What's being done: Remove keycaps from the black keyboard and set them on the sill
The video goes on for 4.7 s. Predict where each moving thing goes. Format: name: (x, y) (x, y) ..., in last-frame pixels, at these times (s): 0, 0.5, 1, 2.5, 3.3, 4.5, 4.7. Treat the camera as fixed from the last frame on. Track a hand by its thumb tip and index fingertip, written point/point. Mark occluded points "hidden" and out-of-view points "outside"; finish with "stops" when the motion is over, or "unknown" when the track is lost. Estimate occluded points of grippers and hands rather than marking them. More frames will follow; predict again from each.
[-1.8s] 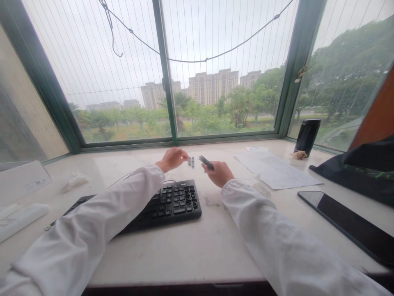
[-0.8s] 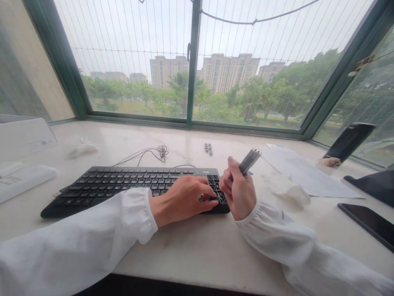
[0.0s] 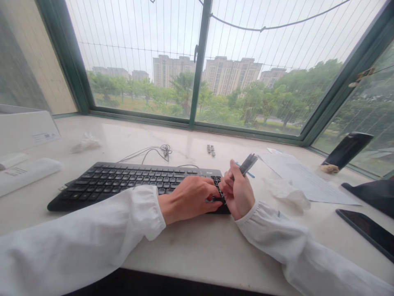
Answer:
dark gray handheld prying tool: (247, 165) (247, 166) (248, 166) hidden (230, 169) (230, 163) (231, 161)
small black keycap: hidden hidden hidden hidden (218, 183) (210, 173) (204, 160)
left hand: (220, 203)/(217, 202) (220, 203)/(216, 201) (220, 204)/(219, 201) (222, 203)/(217, 199) (218, 188)/(216, 190) (211, 177)/(208, 172) (204, 163)/(202, 160)

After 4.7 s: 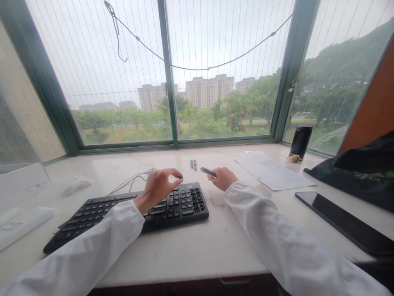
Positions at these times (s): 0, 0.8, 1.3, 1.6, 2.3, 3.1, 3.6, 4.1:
dark gray handheld prying tool: (209, 172) (211, 170) (211, 171) (210, 171) (213, 167) (218, 157) (203, 164) hidden
small black keycap: (181, 177) (192, 167) stops
left hand: (181, 180)/(180, 177) (191, 169)/(191, 167) (192, 170)/(191, 168) (193, 170)/(192, 168) (189, 170)/(187, 170) (189, 193)/(190, 191) stops
right hand: (211, 177)/(211, 180) (215, 175)/(215, 178) (215, 176)/(215, 178) (214, 176)/(215, 178) (211, 169)/(213, 175) (207, 156)/(209, 165) (194, 162)/(196, 172) unknown

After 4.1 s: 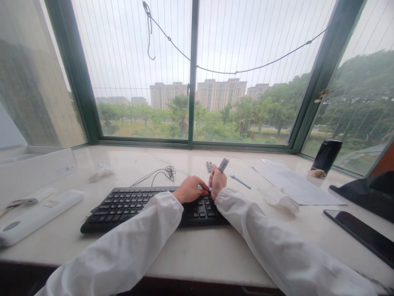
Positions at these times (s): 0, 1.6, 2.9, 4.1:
dark gray handheld prying tool: hidden (225, 163) (221, 169) (216, 170)
left hand: (208, 193)/(210, 191) (210, 193)/(207, 192) (213, 186)/(212, 183) (207, 181)/(206, 180)

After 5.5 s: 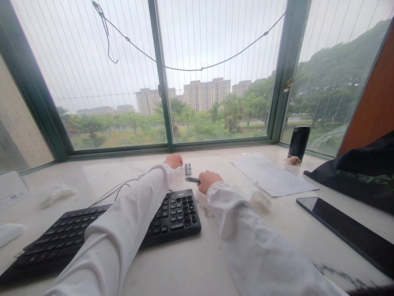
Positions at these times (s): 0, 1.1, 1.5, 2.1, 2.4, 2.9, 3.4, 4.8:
dark gray handheld prying tool: (193, 180) (194, 180) (193, 175) (214, 154) (201, 165) (196, 169) (194, 171) hidden
left hand: (182, 166)/(182, 165) (184, 166)/(182, 164) (182, 161)/(180, 159) (176, 190)/(175, 193) (177, 206)/(180, 202) stops
right hand: (199, 184)/(201, 181) (199, 185)/(200, 182) (195, 179)/(200, 179) (204, 150)/(203, 164) (189, 163)/(193, 178) (184, 168)/(188, 182) (181, 169)/(187, 183) unknown

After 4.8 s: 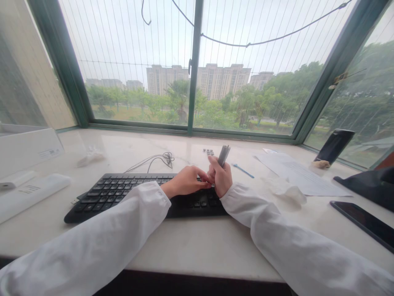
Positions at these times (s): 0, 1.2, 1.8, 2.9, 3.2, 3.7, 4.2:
dark gray handheld prying tool: hidden (225, 156) (214, 160) (225, 158) (228, 157) (226, 159) (225, 161)
small black keycap: hidden (211, 178) (205, 166) (197, 160) (201, 151) stops
left hand: (210, 186)/(211, 186) (212, 179)/(208, 179) (207, 172)/(206, 165) (196, 160)/(196, 159) (201, 151)/(200, 151) stops

